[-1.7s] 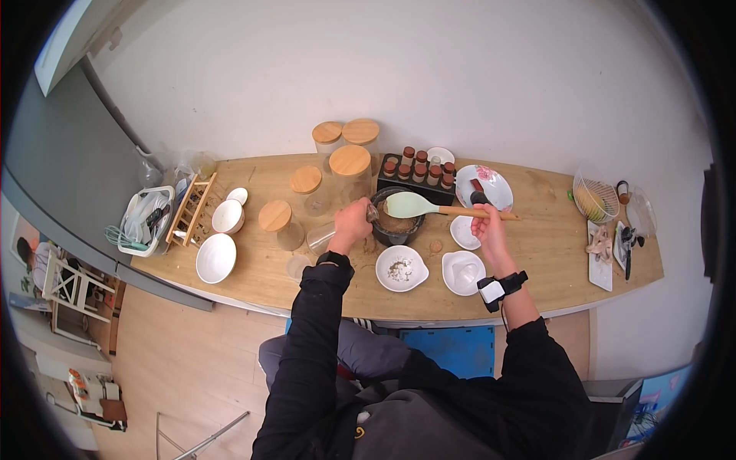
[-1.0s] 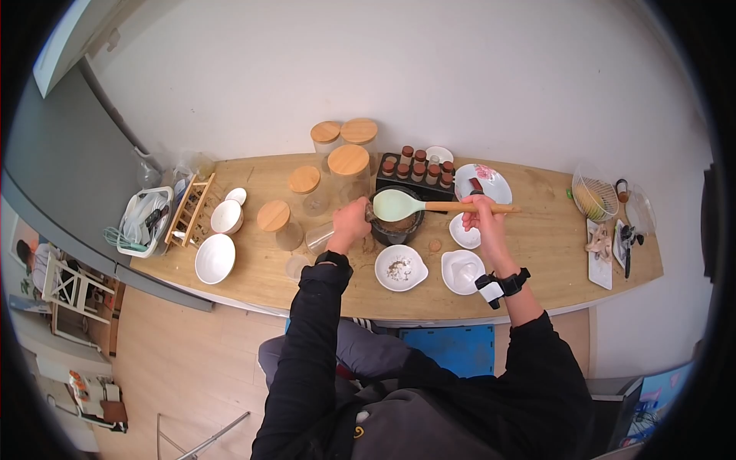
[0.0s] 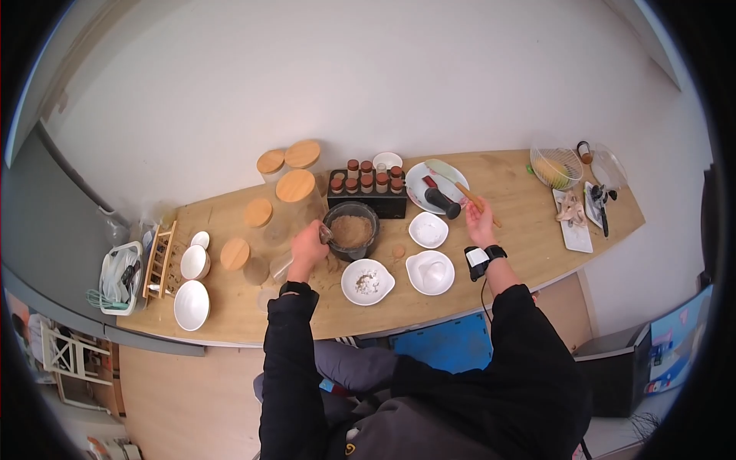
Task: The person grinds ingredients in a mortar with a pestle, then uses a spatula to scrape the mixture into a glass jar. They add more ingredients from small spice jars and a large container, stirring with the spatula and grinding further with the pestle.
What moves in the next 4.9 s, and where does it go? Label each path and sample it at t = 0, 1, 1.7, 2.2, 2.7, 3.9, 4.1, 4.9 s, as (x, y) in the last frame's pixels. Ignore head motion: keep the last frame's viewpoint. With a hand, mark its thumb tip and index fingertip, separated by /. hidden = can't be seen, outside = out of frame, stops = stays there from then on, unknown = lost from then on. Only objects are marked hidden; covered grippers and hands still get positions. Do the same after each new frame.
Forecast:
green silicone spoon with wooden handle: (460, 186) (456, 181) (437, 182) stops
small red spatula: (431, 183) (431, 183) (432, 184) (440, 174) (378, 207) (374, 224) stops
right hand: (482, 197)/(475, 197) (464, 201)/(462, 203) (448, 197)/(452, 200) (452, 183)/(453, 183) (389, 203)/(388, 201) (378, 214)/(384, 211) (377, 176)/(382, 168) (351, 171)/(350, 164)

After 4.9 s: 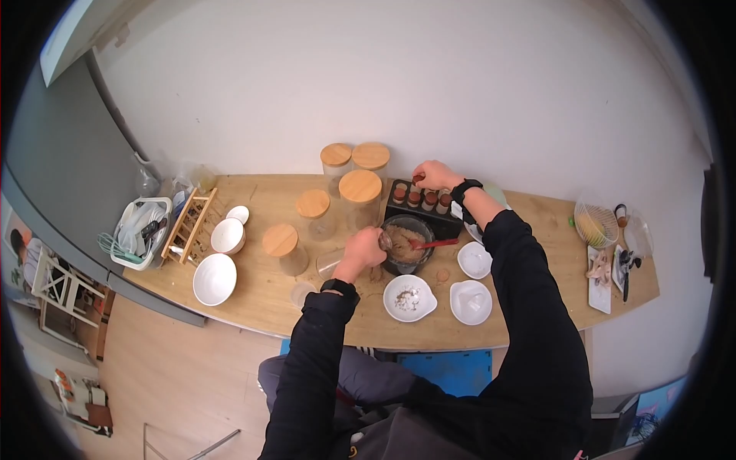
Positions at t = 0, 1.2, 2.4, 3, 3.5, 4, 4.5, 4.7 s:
right hand: (417, 185)/(416, 178) (412, 185)/(420, 181) (434, 192)/(430, 182) (426, 190)/(438, 183) (432, 191)/(432, 184) (432, 193)/(432, 183) (432, 190)/(425, 171) (421, 190)/(414, 174)

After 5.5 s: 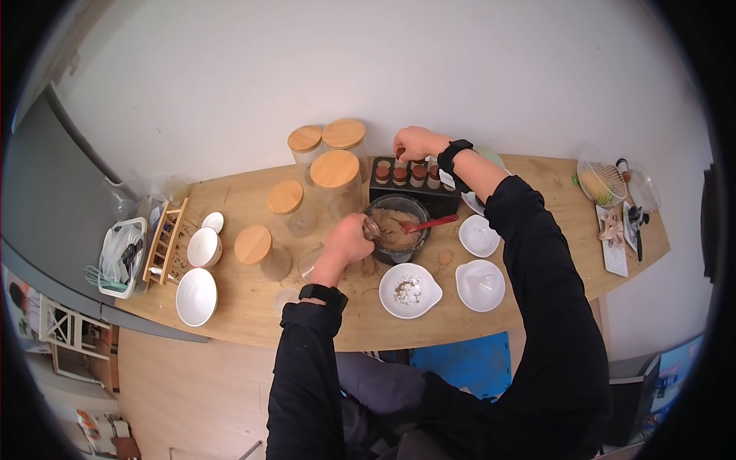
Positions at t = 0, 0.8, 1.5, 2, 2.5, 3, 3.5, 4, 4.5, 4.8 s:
small red spatula: (430, 223) (430, 223) (430, 223) (430, 223) (424, 223) (425, 208) (425, 210) (427, 210) (409, 209) (392, 215)
right hand: (404, 160)/(398, 152) (405, 158)/(397, 154) (400, 163)/(397, 153) (408, 163)/(406, 144) (442, 209)/(437, 208) (442, 200)/(437, 199) (434, 193)/(434, 198) (459, 189)/(451, 197) (444, 185)/(435, 193) (412, 199)/(407, 202)

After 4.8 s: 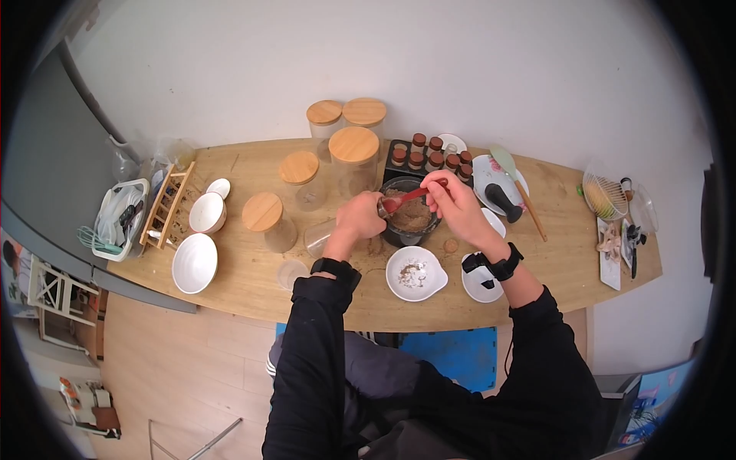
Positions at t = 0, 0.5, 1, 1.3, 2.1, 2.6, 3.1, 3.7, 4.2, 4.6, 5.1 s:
small red spatula: (412, 194) (440, 185) (434, 200) (439, 199) (420, 193) (409, 191) (445, 194) (437, 206) (442, 202) (435, 199) (449, 197)
right hand: (435, 181)/(428, 184) (456, 171)/(453, 172) (462, 183)/(454, 187) (475, 185)/(467, 188) (456, 173)/(446, 179) (430, 172)/(423, 179) (457, 166)/(457, 173) (463, 191)/(454, 196) (477, 189)/(467, 193) (470, 183)/(461, 188) (478, 182)/(470, 186)

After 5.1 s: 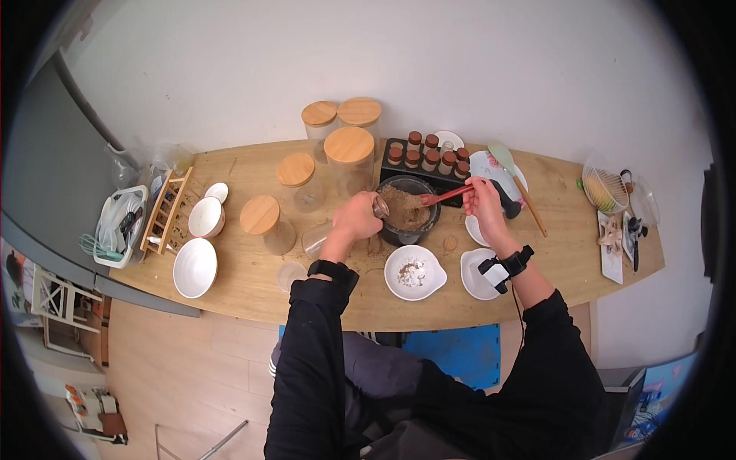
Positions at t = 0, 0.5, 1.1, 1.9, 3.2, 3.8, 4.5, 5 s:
small red spatula: (446, 194) (436, 193) (417, 188) (430, 179) (436, 196) (418, 183) (417, 176) (432, 201)
right hand: (475, 179)/(467, 183) (469, 174)/(459, 180) (443, 164)/(435, 172) (454, 151)/(449, 157) (469, 179)/(459, 185) (443, 157)/(436, 164) (442, 145)/(437, 152) (455, 183)/(450, 187)

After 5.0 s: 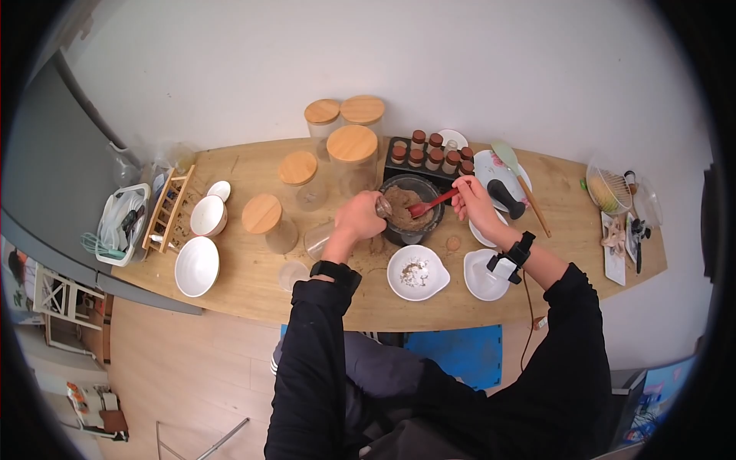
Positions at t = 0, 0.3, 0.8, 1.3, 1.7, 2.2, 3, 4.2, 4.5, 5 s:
small red spatula: (436, 201) (440, 195) (421, 190) (411, 186) (412, 185) (416, 177) (432, 194) (418, 185) (406, 186) (423, 179)
right hand: (459, 182)/(454, 187) (473, 180)/(465, 183) (451, 171)/(444, 175) (433, 165)/(429, 169) (432, 159)/(428, 164) (433, 151)/(430, 156) (453, 176)/(447, 182) (443, 165)/(435, 172) (421, 162)/(417, 167) (445, 146)/(439, 152)

